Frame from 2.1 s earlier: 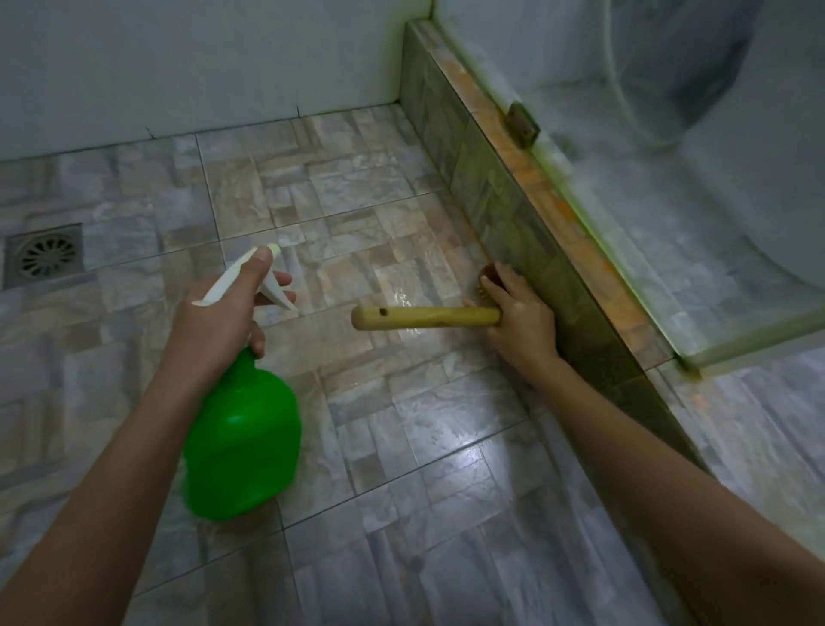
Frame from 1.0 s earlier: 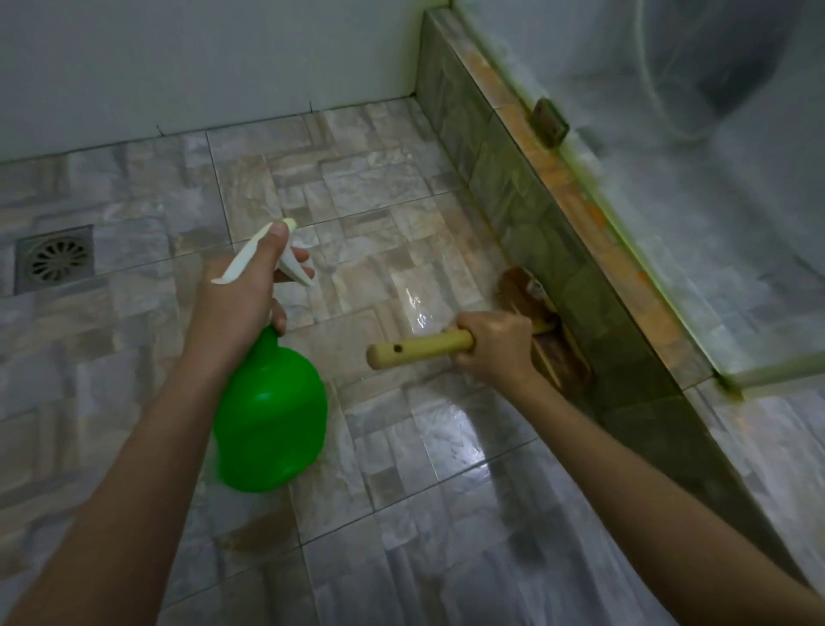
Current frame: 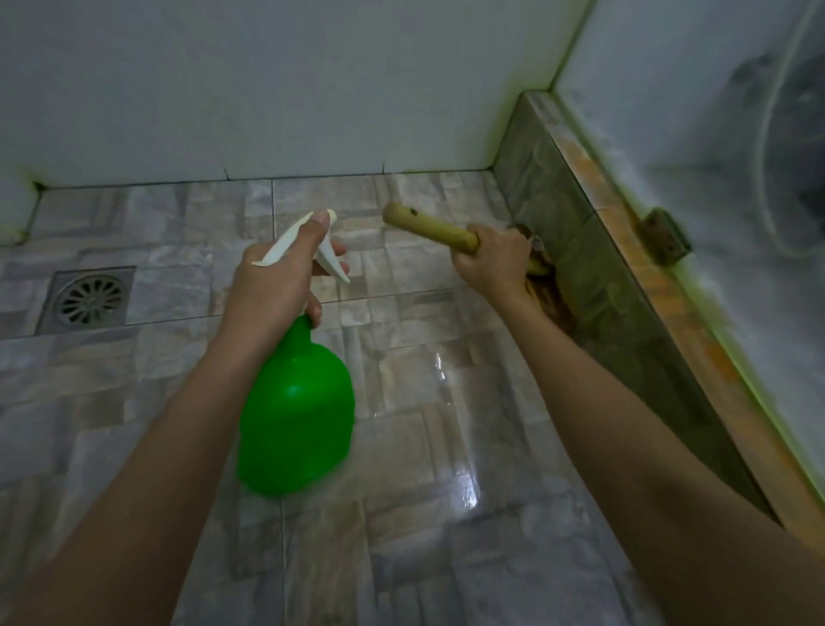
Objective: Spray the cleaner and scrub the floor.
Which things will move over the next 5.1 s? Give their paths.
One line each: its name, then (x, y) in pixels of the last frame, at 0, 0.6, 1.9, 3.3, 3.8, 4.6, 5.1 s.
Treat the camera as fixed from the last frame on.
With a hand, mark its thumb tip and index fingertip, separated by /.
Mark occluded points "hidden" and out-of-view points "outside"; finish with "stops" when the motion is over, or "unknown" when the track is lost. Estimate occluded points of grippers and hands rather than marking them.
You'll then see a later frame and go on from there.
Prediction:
green spray bottle: (297, 385) (288, 382) (261, 412) (78, 392) outside outside outside
wooden scrub brush: (530, 265) (504, 201) (458, 191) (285, 189) (207, 181) (36, 188) outside
left hand: (322, 201)/(341, 229) (301, 205)/(326, 236) (260, 214)/(294, 251) (78, 161)/(134, 220) outside outside outside
right hand: (456, 241)/(464, 252) (430, 174)/(439, 191) (488, 252)/(485, 211) (323, 261)/(312, 219) (245, 262)/(245, 218) (70, 277)/(63, 207) (64, 376)/(32, 308)

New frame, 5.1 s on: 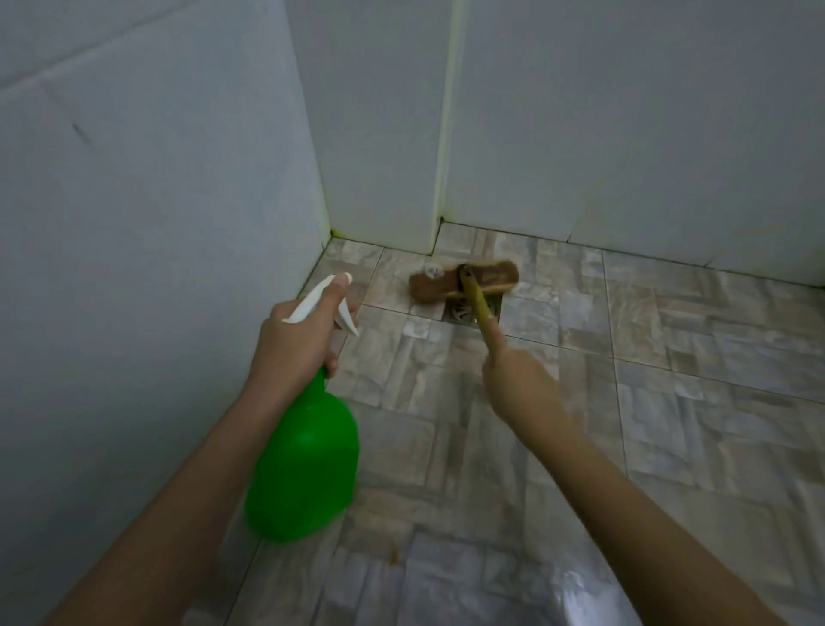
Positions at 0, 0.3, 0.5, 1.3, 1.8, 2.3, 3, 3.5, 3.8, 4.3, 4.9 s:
green spray bottle: (305, 434) (287, 470) (257, 478) (215, 528) (179, 533) (185, 525) outside outside outside outside outside
wooden scrub brush: (472, 288) (442, 272) (380, 321) (293, 401) (300, 341) (319, 283) (270, 385) (242, 423) (327, 487) (367, 461) (481, 530)
left hand: (344, 263)/(363, 299) (315, 285)/(338, 326) (276, 295)/(296, 339) (207, 335)/(236, 391) (188, 340)/(219, 355) (194, 335)/(224, 350) (106, 418)/(151, 440) outside/(87, 571) (75, 587)/(147, 593) (188, 598)/(238, 616) outside
right hand: (498, 362)/(493, 309) (467, 324)/(445, 259) (440, 385)/(428, 340) (391, 407)/(359, 385) (390, 355)/(363, 332) (398, 303)/(375, 279) (370, 399)/(339, 373) (339, 449)/(309, 415) (404, 503)/(366, 467) (446, 501)/(408, 456) (569, 591)/(521, 520)

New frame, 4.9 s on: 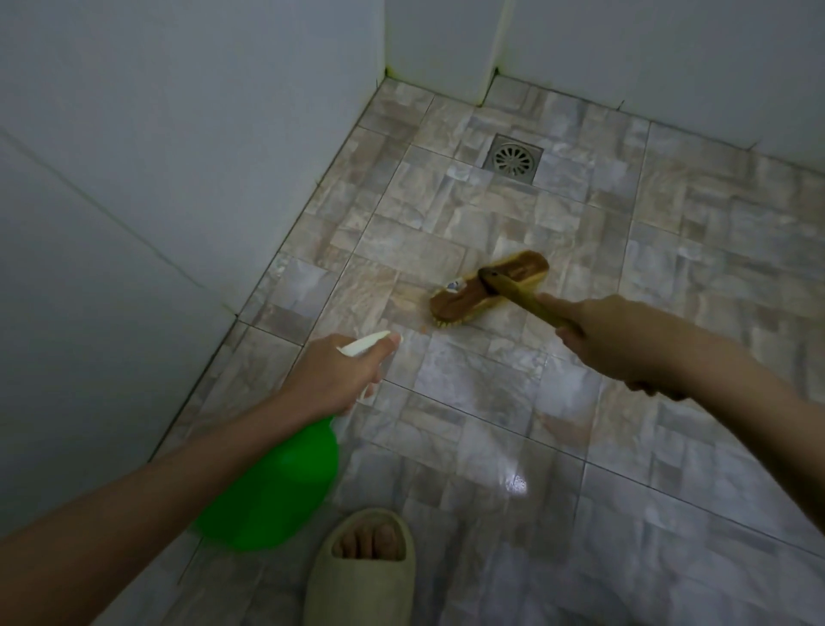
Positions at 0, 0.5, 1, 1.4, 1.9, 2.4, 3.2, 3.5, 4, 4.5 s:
green spray bottle: (284, 462) (274, 405) (281, 369) (288, 346) (311, 336) (364, 351) (478, 312) (523, 288) (612, 265) (684, 329)
wooden scrub brush: (500, 285) (446, 296) (433, 205) (438, 164) (477, 130) (580, 175) (658, 191) (710, 223) (790, 242) outside
left hand: (395, 329)/(378, 376) (352, 255)/(354, 303) (335, 218)/(342, 262) (333, 192)/(351, 233) (363, 194)/(375, 238) (444, 219)/(444, 268) (579, 188)/(574, 230) (611, 161)/(621, 198) (718, 145)/(719, 177) (780, 205)/(786, 239)
right hand: (556, 318)/(530, 285) (495, 349)/(451, 293) (466, 258)/(436, 192) (455, 202)/(439, 146) (485, 173)/(478, 135) (584, 225)/(576, 156) (663, 242)/(662, 175) (751, 254)/(740, 253) (822, 292)/(798, 247) outside

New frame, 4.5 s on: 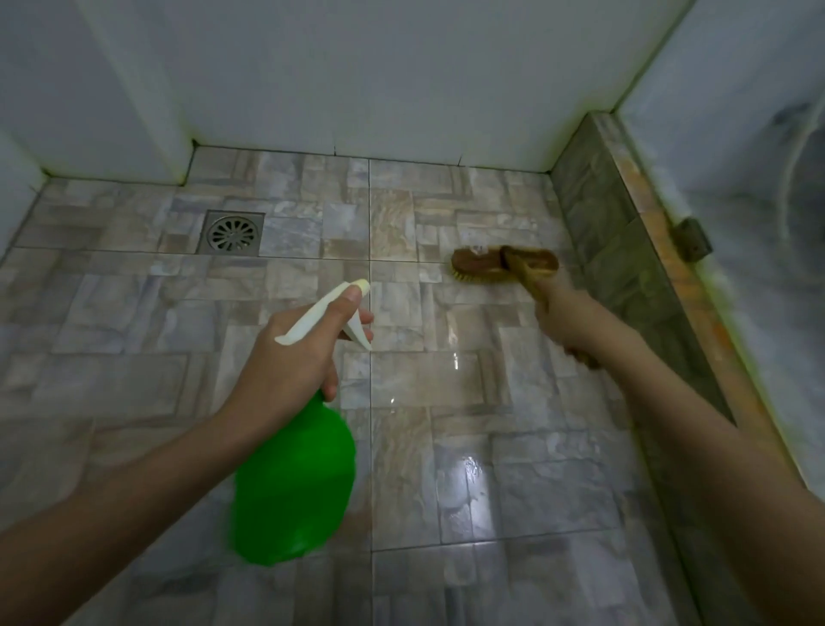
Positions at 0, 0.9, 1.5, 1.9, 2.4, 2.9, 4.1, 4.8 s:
green spray bottle: (299, 449) outside outside outside outside outside outside outside
wooden scrub brush: (514, 265) (601, 422) (607, 467) (583, 493) (524, 565) (423, 601) (364, 493) (370, 491)
left hand: (352, 278)/(383, 303) (493, 491)/(484, 515) (511, 583)/(500, 606) (522, 606)/(508, 620) (382, 605)/(390, 622) outside outside outside
right hand: (547, 300)/(523, 264) (638, 489)/(610, 424) (659, 545)/(626, 474) (637, 563)/(599, 490) outside/(532, 556) outside/(443, 595) (437, 535)/(377, 476) (446, 534)/(363, 477)

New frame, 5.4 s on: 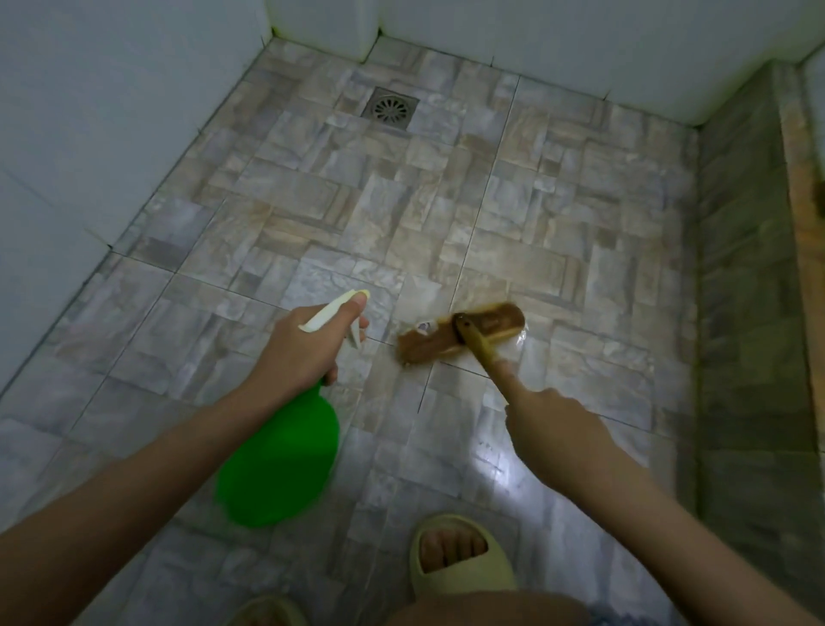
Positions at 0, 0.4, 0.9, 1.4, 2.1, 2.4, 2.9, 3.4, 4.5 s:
green spray bottle: (285, 432) (291, 404) (289, 368) (266, 361) (309, 404) (323, 442) (323, 435) (394, 403) (447, 380)
wooden scrub brush: (470, 336) (456, 282) (425, 204) (392, 133) (470, 266) (519, 342) (513, 352) (589, 275) (632, 303)
left hand: (361, 287)/(368, 326) (357, 258)/(368, 300) (336, 228)/(349, 267) (303, 215)/(324, 253) (379, 269)/(386, 308) (405, 308)/(409, 344) (410, 304)/(408, 345) (496, 281)/(488, 327) (541, 261)/(529, 303)
right hand: (516, 405)/(482, 326) (506, 344)/(461, 267) (453, 249)/(426, 188) (412, 177)/(388, 117) (519, 318)/(475, 260) (574, 422)/(547, 344) (558, 427)/(545, 349) (617, 334)/(593, 270) (638, 377)/(645, 306)

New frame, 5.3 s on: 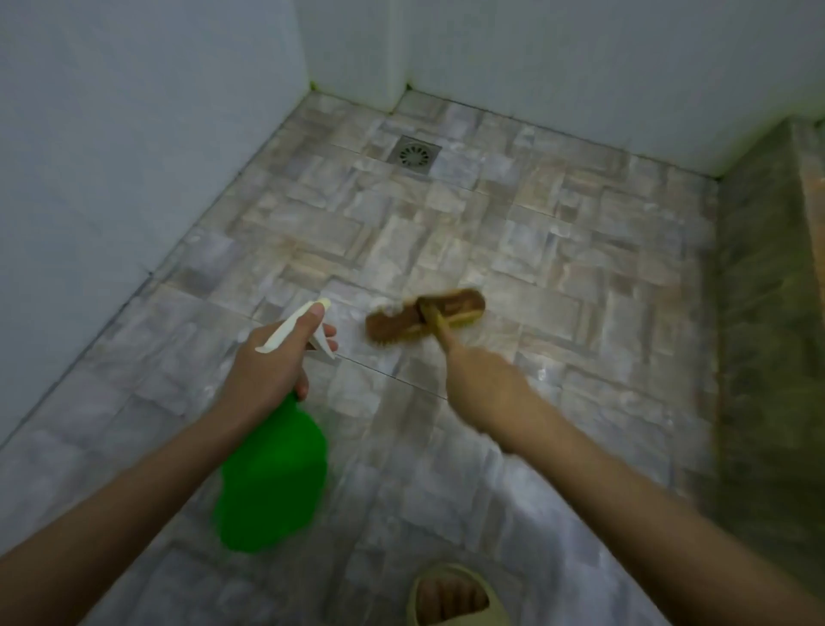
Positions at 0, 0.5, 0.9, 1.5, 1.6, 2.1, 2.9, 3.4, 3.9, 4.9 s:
green spray bottle: (276, 448) (160, 487) (82, 520) outside outside outside outside outside outside (180, 605)
wooden scrub brush: (432, 318) (295, 291) (213, 302) (90, 341) (88, 399) (8, 488) (6, 570) (100, 461) (159, 388) (406, 373)
left hand: (319, 299)/(335, 327) (169, 312)/(211, 338) (55, 346)/(105, 362) outside/(9, 521) outside outside outside outside (10, 554)/(100, 552) (267, 418)/(289, 448)
right hand: (462, 370)/(435, 299) (343, 324)/(297, 273) (263, 334)/(207, 284) (174, 358)/(78, 328) (181, 406)/(78, 380) (108, 475)/outside (116, 538)/outside (199, 455)/(115, 450) (258, 399)/(150, 387) (463, 432)/(431, 373)

